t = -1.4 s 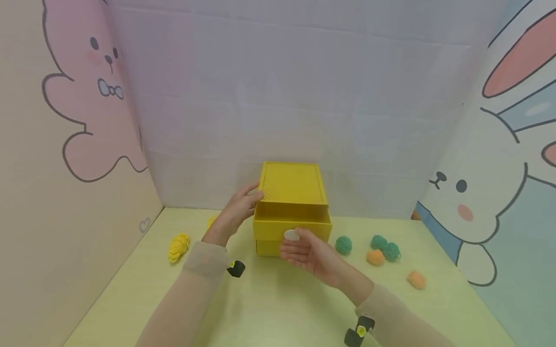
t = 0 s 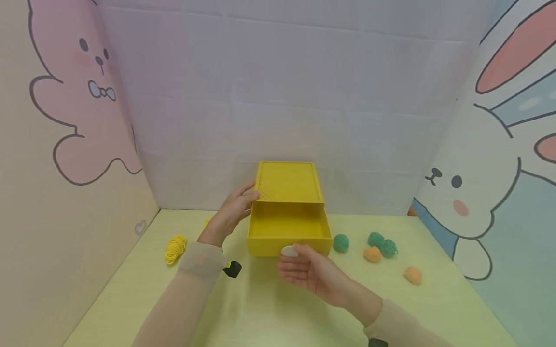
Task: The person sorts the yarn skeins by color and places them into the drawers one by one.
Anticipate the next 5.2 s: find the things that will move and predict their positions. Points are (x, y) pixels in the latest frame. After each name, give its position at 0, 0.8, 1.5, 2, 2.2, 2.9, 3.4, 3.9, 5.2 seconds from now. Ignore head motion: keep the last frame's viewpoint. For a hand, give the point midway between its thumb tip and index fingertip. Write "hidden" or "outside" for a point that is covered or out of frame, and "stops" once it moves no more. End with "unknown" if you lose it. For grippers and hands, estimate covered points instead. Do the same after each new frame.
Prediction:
round green yarn ball: (341, 243) (341, 243) (341, 243) (341, 243) (341, 243) (341, 243) (341, 243) (345, 233) (302, 207)
right hand: (286, 251) (299, 263) (345, 245) (345, 239) (343, 238) (338, 241) (338, 243) (342, 233) (299, 208)

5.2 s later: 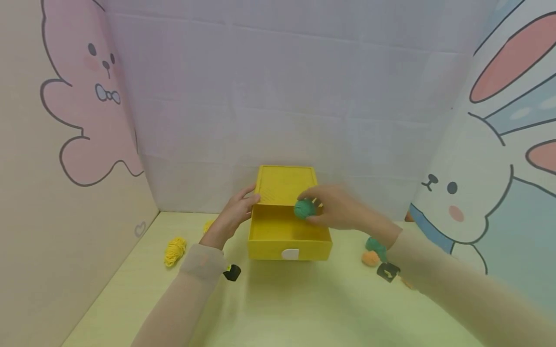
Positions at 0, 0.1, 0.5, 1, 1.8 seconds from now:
round green yarn ball: (304, 209) (296, 211) (275, 217) (266, 225) (262, 227)
right hand: (301, 211) (292, 213) (271, 219) (263, 229) (262, 228)

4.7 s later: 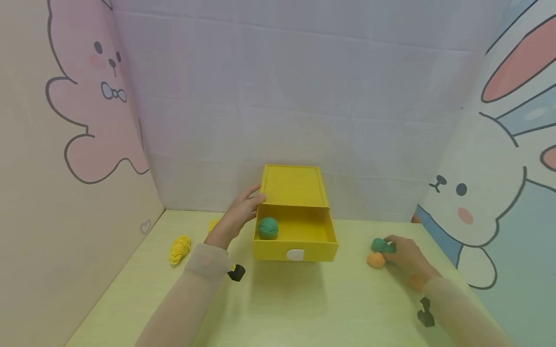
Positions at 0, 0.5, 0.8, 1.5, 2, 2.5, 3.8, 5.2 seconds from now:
bow-shaped green yarn skein: (385, 248) (389, 246) (388, 236) (365, 214) (340, 203) (313, 211) (299, 228) (300, 226)
right hand: (381, 248) (386, 248) (386, 237) (362, 215) (335, 205) (309, 213) (296, 228) (339, 249)

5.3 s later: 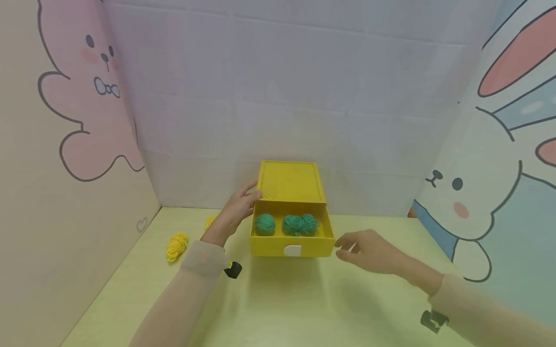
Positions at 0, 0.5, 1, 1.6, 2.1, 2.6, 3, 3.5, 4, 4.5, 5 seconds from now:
yellow top drawer with white handle: (292, 234) (292, 234) (292, 234) (292, 233) (289, 225) (289, 216) stops
right hand: (335, 251) (320, 270) (299, 262) (287, 251) (285, 238) (285, 220) (284, 216) (286, 214) (285, 216) (288, 227) (289, 236)

